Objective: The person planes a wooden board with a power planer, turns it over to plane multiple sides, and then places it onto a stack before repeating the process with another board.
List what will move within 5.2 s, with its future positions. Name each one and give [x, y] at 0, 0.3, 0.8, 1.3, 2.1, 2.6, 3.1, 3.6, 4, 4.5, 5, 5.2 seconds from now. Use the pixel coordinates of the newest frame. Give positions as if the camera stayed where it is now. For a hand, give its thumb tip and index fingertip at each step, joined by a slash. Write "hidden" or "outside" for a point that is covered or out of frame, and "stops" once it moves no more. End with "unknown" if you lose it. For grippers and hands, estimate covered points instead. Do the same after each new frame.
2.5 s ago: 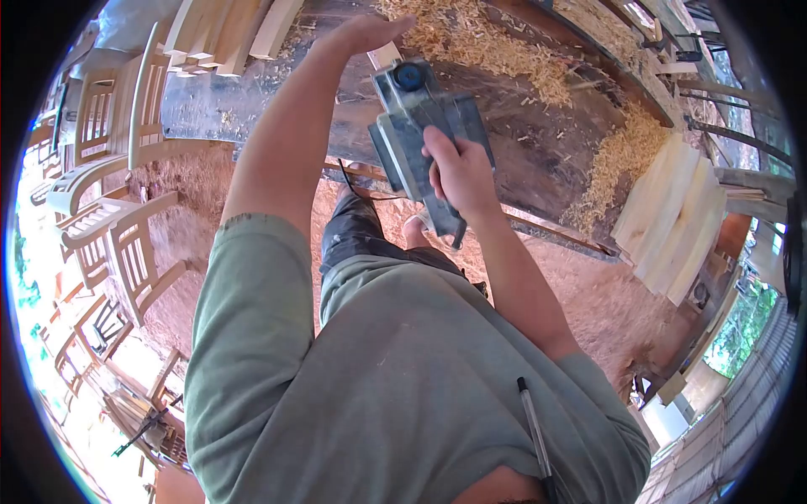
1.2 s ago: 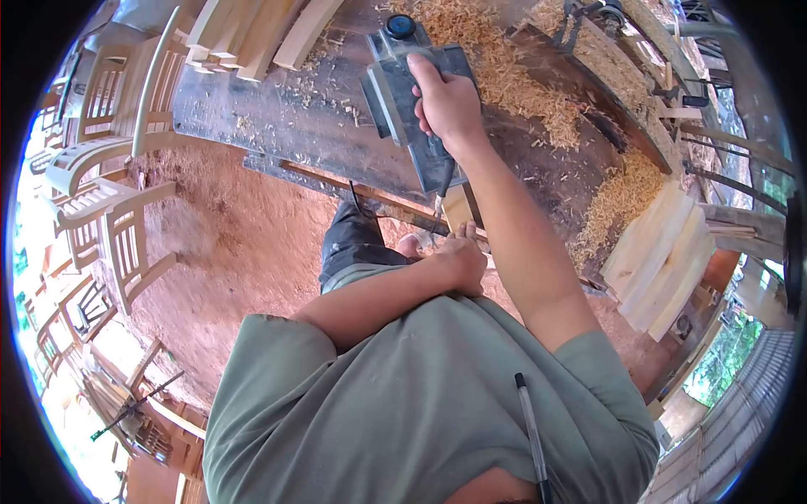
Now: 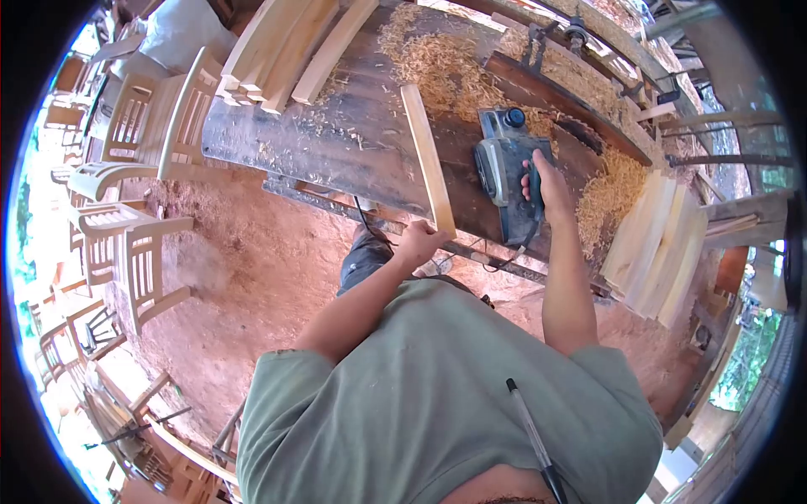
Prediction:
electric hand planer: [512, 170] [514, 172] [514, 172] [514, 172] [514, 172] [512, 171] [476, 252] [458, 255] [421, 181] [405, 151] [389, 125] [377, 107]
pale wooden board: [427, 159] [431, 157] [503, 201] [676, 264] [678, 256] stops
pale wooden board: [335, 47] [335, 47] [335, 47] [335, 47] [341, 30] [378, 122] [404, 163] [405, 161] [381, 115] [447, 230] [439, 216] [433, 203]
left hand: [449, 236]/[433, 244] [461, 234]/[448, 233] [475, 297]/[465, 286] [451, 243]/[438, 240] [330, 81]/[311, 75] [427, 191]/[399, 192] [377, 103]/[361, 94] [399, 104]/[378, 102] [400, 91]/[378, 98] [430, 257]/[426, 256] [465, 278]/[452, 268] [462, 281]/[451, 268]
right hand: [537, 153]/[524, 170] [526, 198]/[539, 188] [513, 280]/[522, 247] [663, 292]/[667, 287] [559, 206]/[577, 197] [535, 158]/[521, 169] [493, 265]/[487, 278] [472, 278]/[469, 285] [417, 172]/[420, 194] [393, 128]/[399, 154] [373, 93]/[382, 126] [357, 69]/[367, 97]

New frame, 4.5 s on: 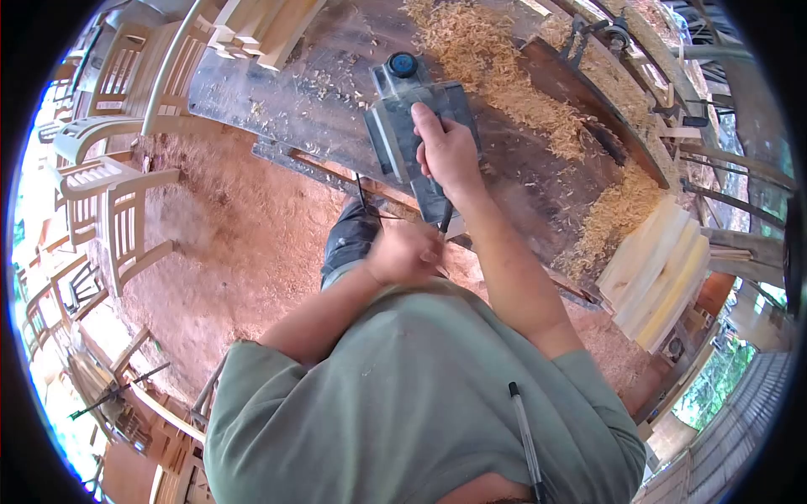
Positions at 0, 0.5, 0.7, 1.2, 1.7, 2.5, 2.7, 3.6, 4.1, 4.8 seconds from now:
electric hand planer: [420, 132] [406, 99] [395, 76] [482, 173] [532, 283] [465, 260] [460, 235] [420, 113] [395, 62] [530, 255]
pale wooden board: [456, 231] [446, 206] [441, 190] [413, 141] [424, 141] [423, 134] [418, 122] [455, 209] [443, 178] [418, 131]
left hand: [434, 258]/[430, 257] [465, 278]/[452, 264] [462, 280]/[451, 262] [366, 165]/[357, 174] [425, 165]/[398, 165] [423, 59]/[406, 48] [420, 55]/[400, 49] [466, 263]/[474, 242] [460, 278]/[448, 248] [444, 153]/[425, 153]
right hand: [415, 111]/[416, 140] [396, 64]/[400, 104] [381, 32]/[387, 67] [508, 163]/[490, 181] [556, 287]/[538, 293] [480, 293]/[476, 300] [474, 264]/[466, 271] [418, 81]/[417, 113] [386, 14]/[391, 53] [560, 253]/[540, 263]

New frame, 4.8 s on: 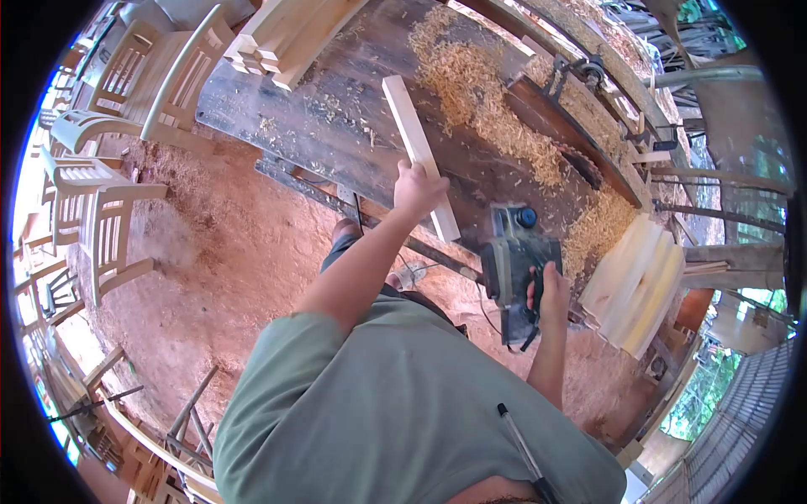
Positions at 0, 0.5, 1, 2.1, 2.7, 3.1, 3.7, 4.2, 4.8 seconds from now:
electric hand planer: [520, 271] [513, 296] [443, 275] [407, 141] [404, 128] [395, 90] [502, 191] [518, 192] [520, 197]
pale wooden board: [420, 156] [409, 166] [411, 162] [433, 224] [429, 224] [415, 196] [405, 159] [385, 166] [472, 190]
left hand: [442, 177]/[423, 177] [424, 185]/[395, 161] [409, 103]/[385, 87] [379, 56]/[375, 61] [454, 284]/[452, 247] [448, 295]/[438, 267] [373, 214]/[363, 221] [402, 229]/[408, 215] [459, 320]/[484, 277]
right hand: [550, 262]/[530, 274] [536, 297]/[518, 306] [459, 300]/[454, 308] [413, 107]/[409, 141] [403, 95]/[400, 130] [383, 47]/[384, 80] [523, 171]/[512, 188] [554, 191]/[552, 193] [493, 305]/[491, 259]

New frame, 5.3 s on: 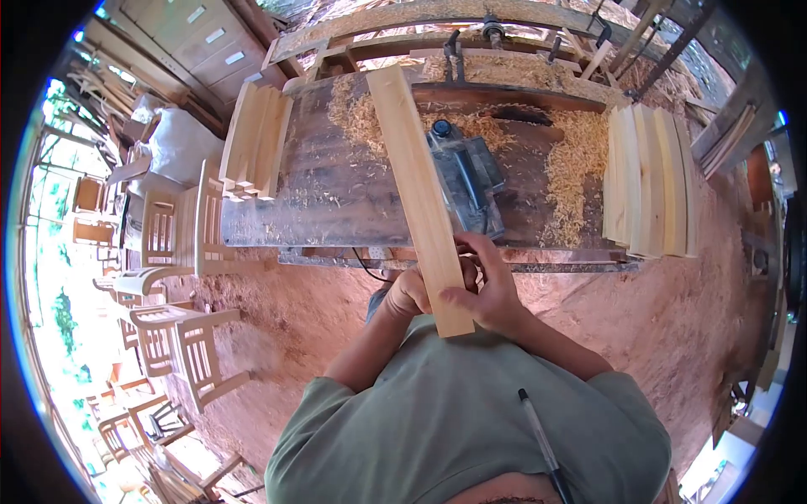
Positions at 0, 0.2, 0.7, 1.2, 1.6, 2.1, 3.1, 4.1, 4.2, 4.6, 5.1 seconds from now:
electric hand planer: [464, 176] [464, 176] [464, 176] [464, 176] [464, 176] [464, 176] [450, 181] [438, 238] [418, 213] [374, 170] [363, 156]
pale wooden board: [421, 195] [444, 173] [481, 150] [623, 172] [638, 178] stops
pale wooden board: [236, 132] [236, 132] [236, 132] [236, 132] [236, 132] [225, 148] [371, 181] [389, 172] [380, 164] [356, 138] [380, 164]
left hand: [431, 306]/[473, 255] [453, 297]/[482, 258] [504, 285]/[493, 253] [490, 283]/[472, 265] [400, 232]/[382, 212] [238, 162]/[230, 163] [403, 215]/[396, 216] [364, 122]/[351, 139] [360, 116]/[348, 135] [349, 106]/[343, 126] [417, 227]/[414, 220]
right hand: [443, 296]/[457, 238] [471, 274]/[476, 225] [488, 238]/[494, 203] [610, 221]/[636, 202] [653, 200]/[672, 191] [516, 176]/[531, 161] [456, 147]/[458, 173] [449, 249]/[449, 259] [424, 220]/[427, 233] [367, 154]/[378, 176] [350, 133]/[360, 155]

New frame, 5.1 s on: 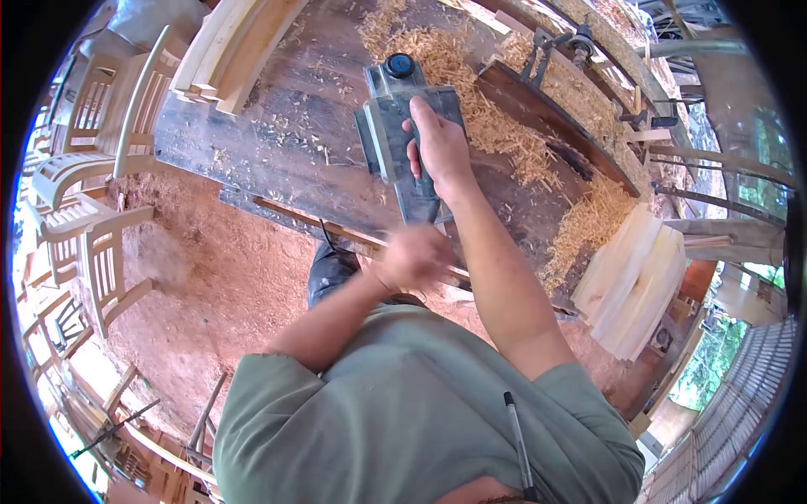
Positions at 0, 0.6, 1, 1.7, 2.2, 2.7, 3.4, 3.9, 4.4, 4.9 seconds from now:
electric hand planer: [410, 136] [382, 63] [482, 210] [505, 345] [443, 304] [428, 265] [407, 157] [396, 119] [450, 186] [523, 350]
pale wooden board: [403, 131] [422, 190] [407, 155] [413, 190] [405, 184] [401, 153] [424, 265] [420, 240] [400, 185] [419, 185]
left hand: [441, 263]/[441, 255] [468, 260]/[467, 256] [374, 167]/[367, 175] [434, 201]/[411, 192] [406, 107]/[394, 94] [416, 87]/[379, 89] [377, 184]/[367, 187] [432, 328]/[422, 299] [361, 225]/[356, 224] [439, 186]/[414, 178]
right hand: [417, 102]/[407, 133] [384, 11]/[379, 42] [507, 212]/[493, 216] [519, 364]/[510, 372] [453, 342]/[449, 341] [434, 300]/[432, 306] [409, 137]/[402, 164] [397, 83]/[391, 120] [487, 183]/[466, 196] [545, 358]/[530, 360]

